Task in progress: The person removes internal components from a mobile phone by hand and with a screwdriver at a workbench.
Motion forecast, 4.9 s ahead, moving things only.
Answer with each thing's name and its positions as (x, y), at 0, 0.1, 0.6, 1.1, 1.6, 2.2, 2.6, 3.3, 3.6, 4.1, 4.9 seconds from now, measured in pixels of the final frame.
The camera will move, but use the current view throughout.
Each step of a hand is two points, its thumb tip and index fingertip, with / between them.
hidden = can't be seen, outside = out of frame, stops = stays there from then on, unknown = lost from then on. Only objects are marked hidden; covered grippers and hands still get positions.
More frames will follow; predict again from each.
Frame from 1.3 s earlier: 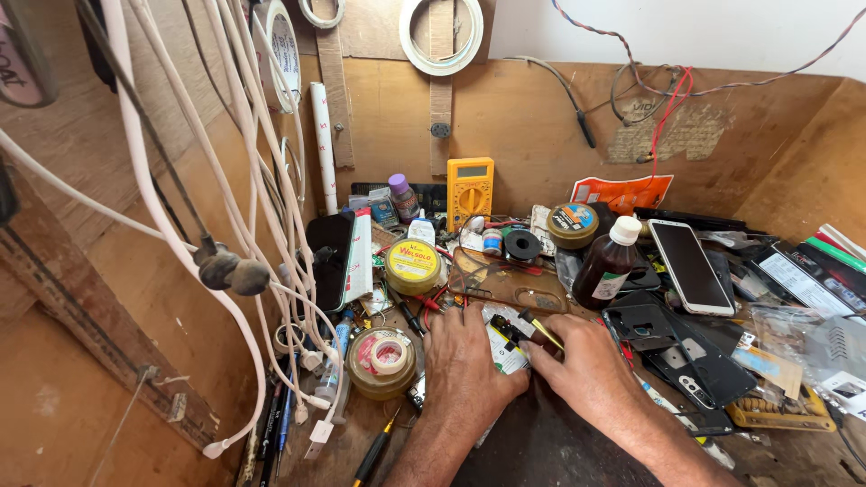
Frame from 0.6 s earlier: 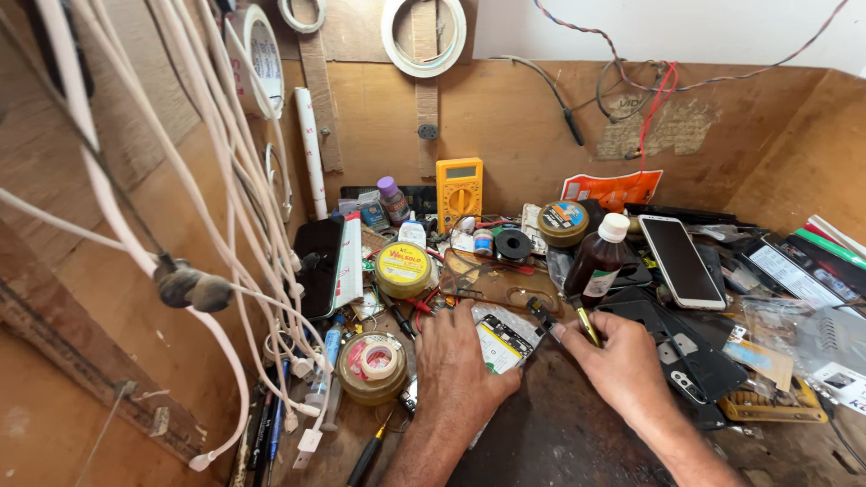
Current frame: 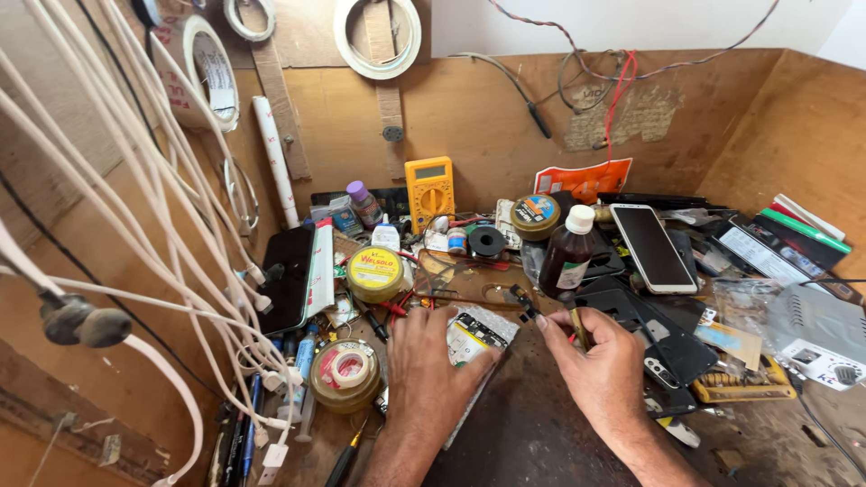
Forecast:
gold precision screwdriver: (579, 329) (577, 332) (563, 335) (547, 345) (570, 329) (570, 330) (568, 339) (570, 332) (589, 309) (546, 322) (549, 316)
small black phone component: (524, 302) (524, 304) (531, 317) (514, 315) (517, 310) (512, 324) (510, 320) (517, 316) (492, 314) (495, 317) (500, 324)
left hand: (494, 356)/(451, 310) (476, 319)/(454, 301) (507, 279)/(501, 293) (496, 293)/(494, 290) (486, 299)/(488, 285) (483, 303)/(486, 306) (480, 296)/(481, 304) (493, 293)/(491, 280) (477, 288)/(475, 275) (477, 287)/(476, 275) (491, 291)/(489, 278)
right hand: (547, 321)/(555, 323) (543, 323)/(556, 324) (541, 329)/(556, 323) (535, 346)/(539, 329) (527, 337)/(550, 318) (539, 323)/(556, 332) (534, 336)/(538, 325) (534, 335)/(537, 317) (566, 310)/(563, 293) (554, 337)/(558, 322) (536, 308)/(546, 290)

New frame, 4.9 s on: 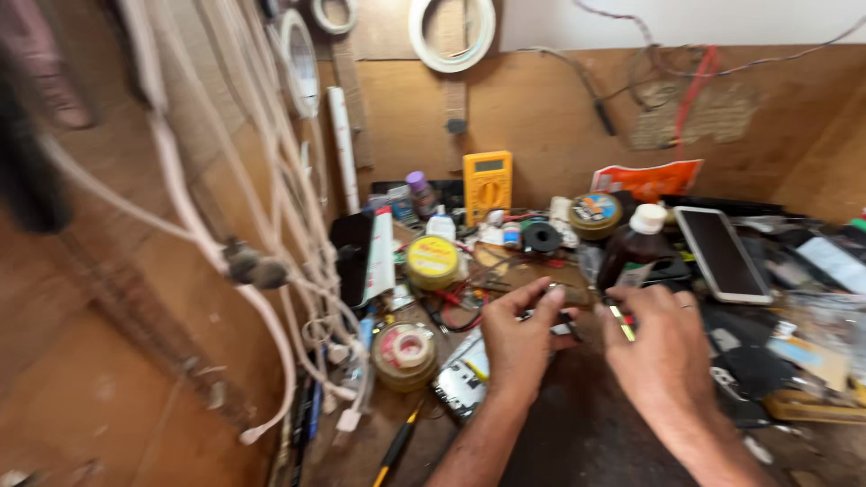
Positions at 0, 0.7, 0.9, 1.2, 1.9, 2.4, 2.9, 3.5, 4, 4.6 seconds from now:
gold precision screwdriver: (620, 321) (634, 337) (639, 342) (646, 350) stops
small black phone component: (564, 325) (549, 311) (543, 325) (533, 334) (523, 366) (505, 401) (499, 411) hidden hidden hidden
left hand: (557, 291)/(554, 278) (534, 283)/(532, 272) (523, 277)/(514, 273) (464, 345)/(458, 326) (351, 424)/(337, 397) (326, 428)/(315, 399) (331, 437)/(316, 408) (324, 400)/(328, 398) (333, 464)/(313, 393) (360, 453)/(356, 428)
right hand: (604, 311)/(615, 294) (558, 330)/(564, 315) (557, 341)/(564, 328) (545, 353)/(552, 341) (502, 363)/(511, 345) (488, 401)/(491, 385) (480, 414)/(486, 400) (480, 417)/(479, 400) (452, 422)/(456, 406) (418, 430)/(419, 413)

